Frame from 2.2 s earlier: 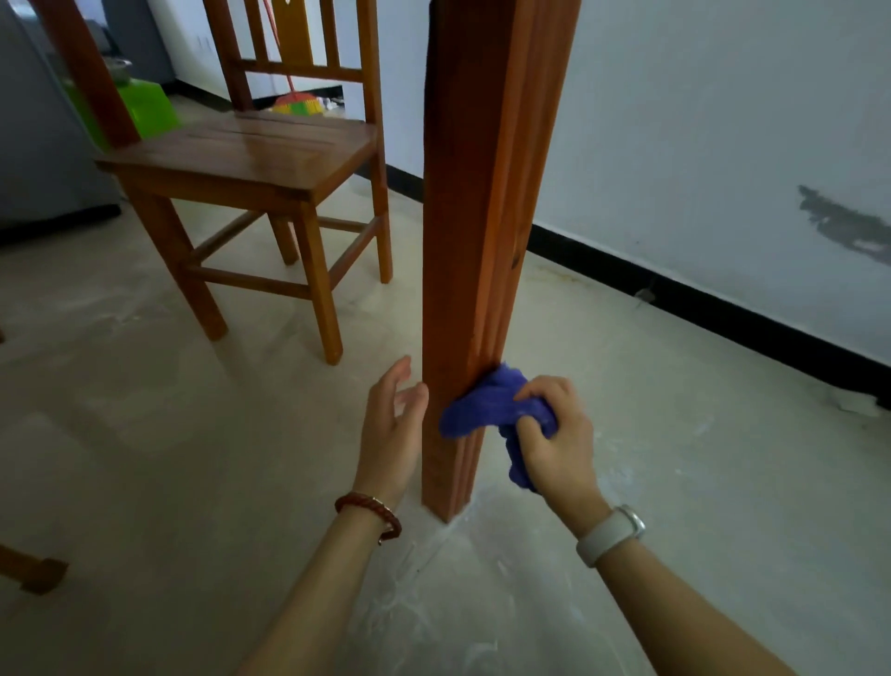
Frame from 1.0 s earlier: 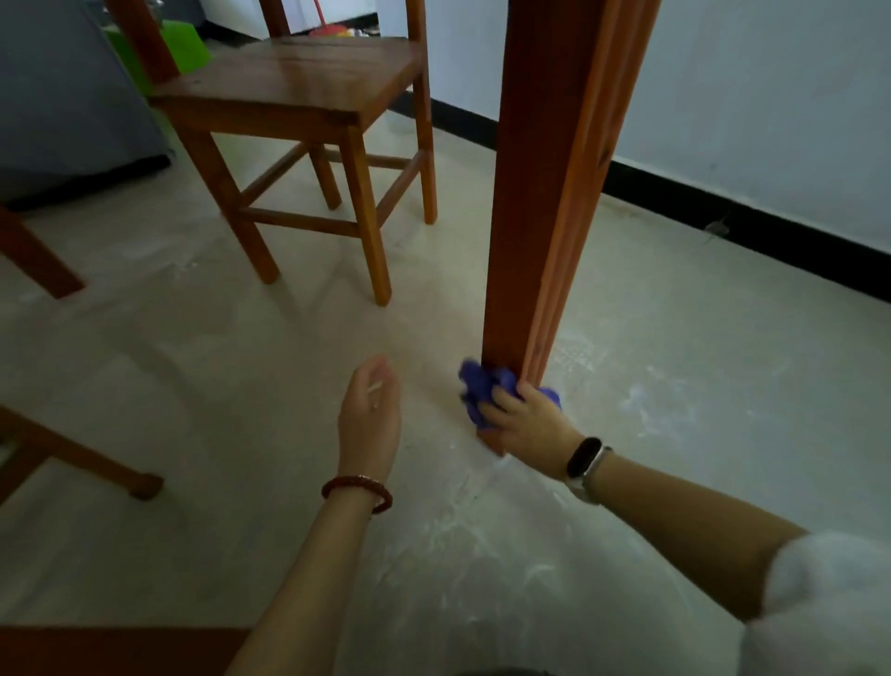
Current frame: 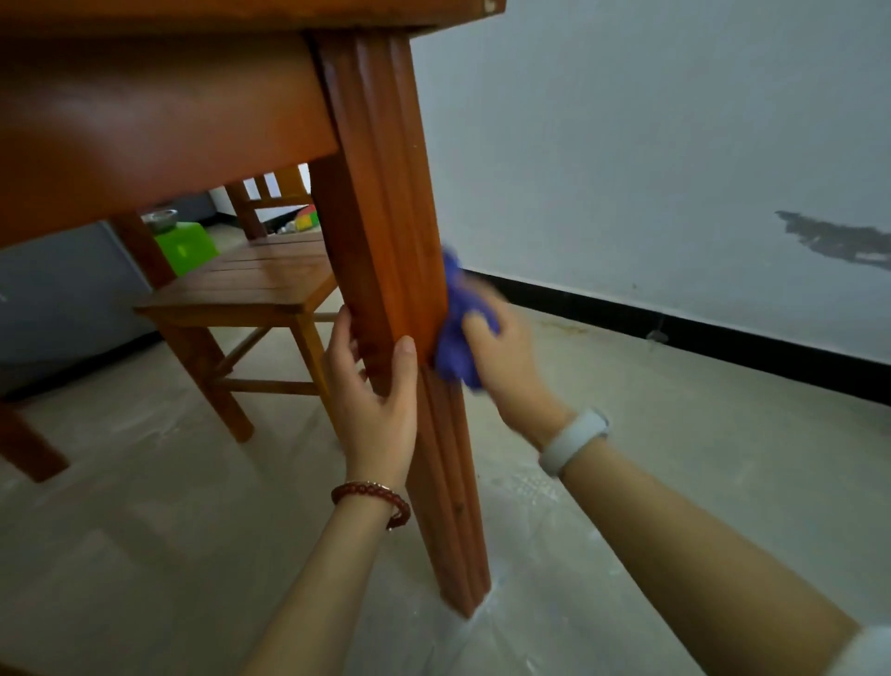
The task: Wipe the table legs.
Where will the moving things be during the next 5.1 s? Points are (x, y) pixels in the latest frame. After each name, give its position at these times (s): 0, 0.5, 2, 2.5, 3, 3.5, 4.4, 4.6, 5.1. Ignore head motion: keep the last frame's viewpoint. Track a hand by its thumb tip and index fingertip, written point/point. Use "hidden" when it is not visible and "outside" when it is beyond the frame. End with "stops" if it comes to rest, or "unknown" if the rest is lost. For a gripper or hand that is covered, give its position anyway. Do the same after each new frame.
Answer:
purple-blue cleaning cloth: (459, 323) (472, 352) (456, 575) (325, 405) (374, 521) (381, 428) (397, 559) (445, 583) (500, 608)
left hand: (405, 333)/(352, 297) (423, 428)/(383, 395) (456, 572)/(447, 537) (309, 404)/(282, 393) (359, 504)/(360, 491) (378, 378)/(386, 352) (401, 581)/(383, 550) (467, 616)/(464, 579) (486, 582)/(501, 552)
right hand: (458, 315)/(443, 290) (468, 343)/(447, 314) (459, 554)/(446, 537) (438, 477)/(424, 426) (449, 498)/(429, 444) (455, 498)/(428, 453) (446, 518)/(434, 473) (448, 525)/(440, 481) (554, 558)/(546, 524)

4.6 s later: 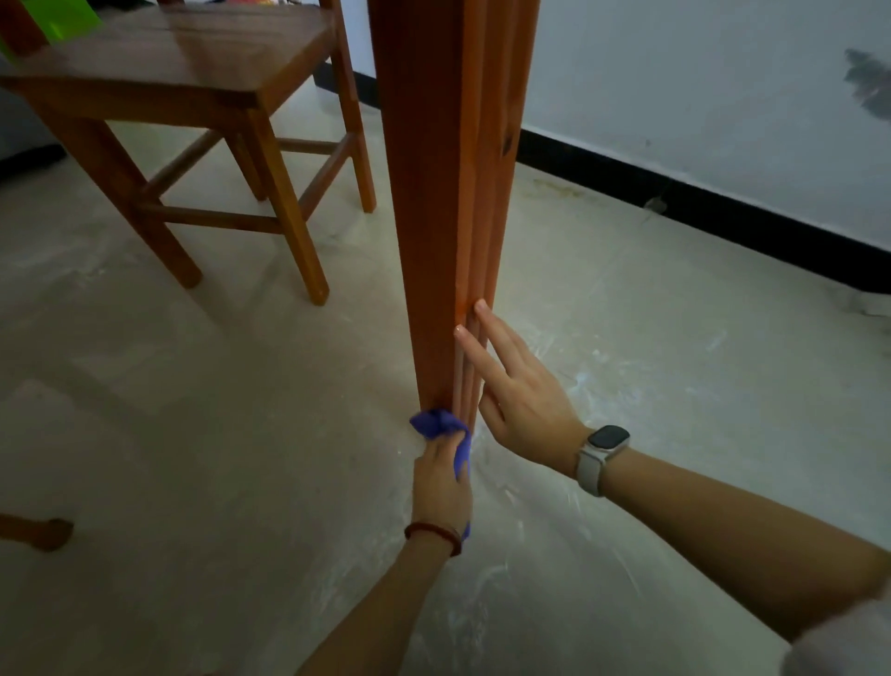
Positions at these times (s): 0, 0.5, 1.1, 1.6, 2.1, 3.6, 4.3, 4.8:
purple-blue cleaning cloth: (443, 428) (525, 450) hidden hidden hidden hidden hidden hidden
left hand: (465, 457)/(461, 425) (514, 423)/(528, 396) unknown
right hand: (474, 366)/(458, 322) (576, 404)/(564, 373) unknown

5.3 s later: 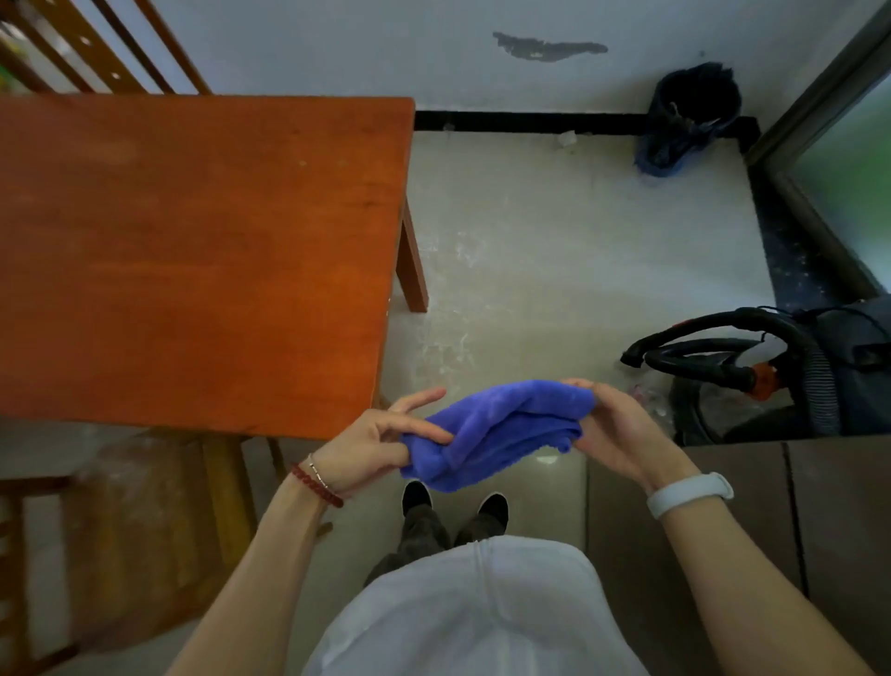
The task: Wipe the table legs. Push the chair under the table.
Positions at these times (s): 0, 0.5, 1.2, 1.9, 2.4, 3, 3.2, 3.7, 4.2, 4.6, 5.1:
purple-blue cleaning cloth: (496, 429) (384, 444) (299, 352) (307, 359) stops
wooden slat-back chair with dusty seat: (132, 537) (132, 537) (132, 537) (132, 537) (132, 537) outside outside outside outside outside (8, 513)
left hand: (421, 466)/(455, 443) (366, 466)/(354, 427) (303, 418)/(273, 374) (197, 570)/(173, 551) outside outside outside outside outside outside outside
right hand: (561, 388)/(550, 404) (421, 403)/(416, 365) (299, 369)/(298, 341) (230, 572)/(238, 551) outside/(99, 634) outside outside outside outside outside outside

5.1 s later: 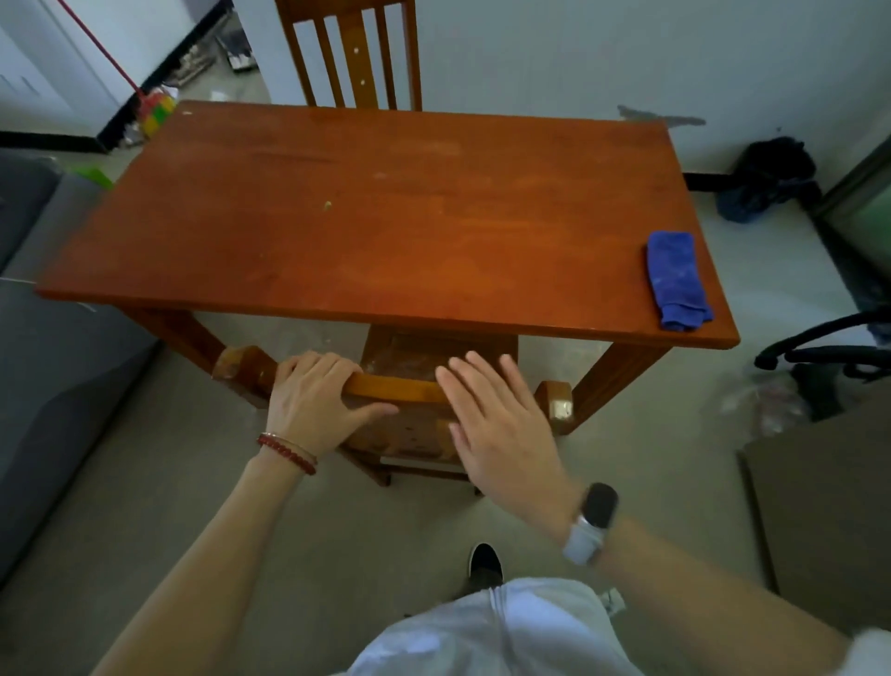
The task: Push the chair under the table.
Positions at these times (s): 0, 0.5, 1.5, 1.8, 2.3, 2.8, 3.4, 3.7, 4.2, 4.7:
wooden slat-back chair with dusty seat: (411, 404) (405, 410) (384, 379) (378, 375) (380, 356) (377, 375) stops
left hand: (400, 397)/(357, 385) (363, 419)/(324, 404) (324, 336)/(289, 317) (316, 326)/(281, 307) (318, 305)/(287, 291) (380, 451)/(367, 414) (656, 469)/(650, 436) (818, 397)/(811, 373) (833, 243)/(819, 235) (815, 214)/(796, 212)
right hand: (451, 418)/(445, 364) (399, 414)/(408, 393) (352, 340)/(367, 315) (344, 330)/(358, 307) (352, 324)/(364, 296) (455, 450)/(455, 414) (718, 517)/(718, 499) (865, 463)/(854, 449) outside outside

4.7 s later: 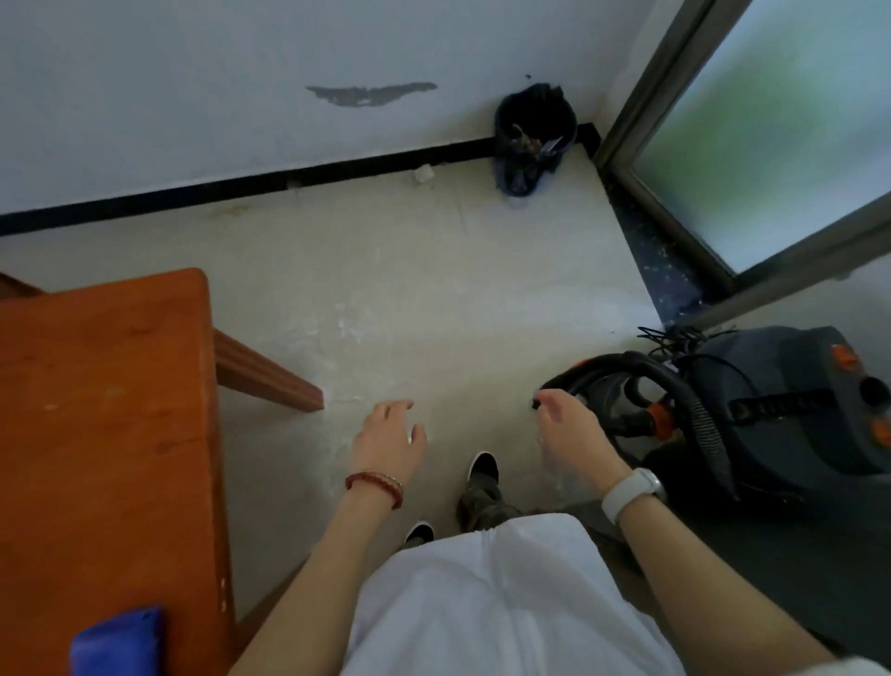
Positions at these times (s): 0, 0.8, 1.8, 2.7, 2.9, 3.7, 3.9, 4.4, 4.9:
wooden slat-back chair: (17, 286) (17, 286) (17, 286) (17, 286) (17, 286) outside outside outside outside
left hand: (417, 421)/(408, 400) (264, 189)/(256, 184) outside outside outside outside outside outside outside
right hand: (541, 405)/(535, 390) (331, 171)/(329, 173) outside outside outside outside outside outside outside

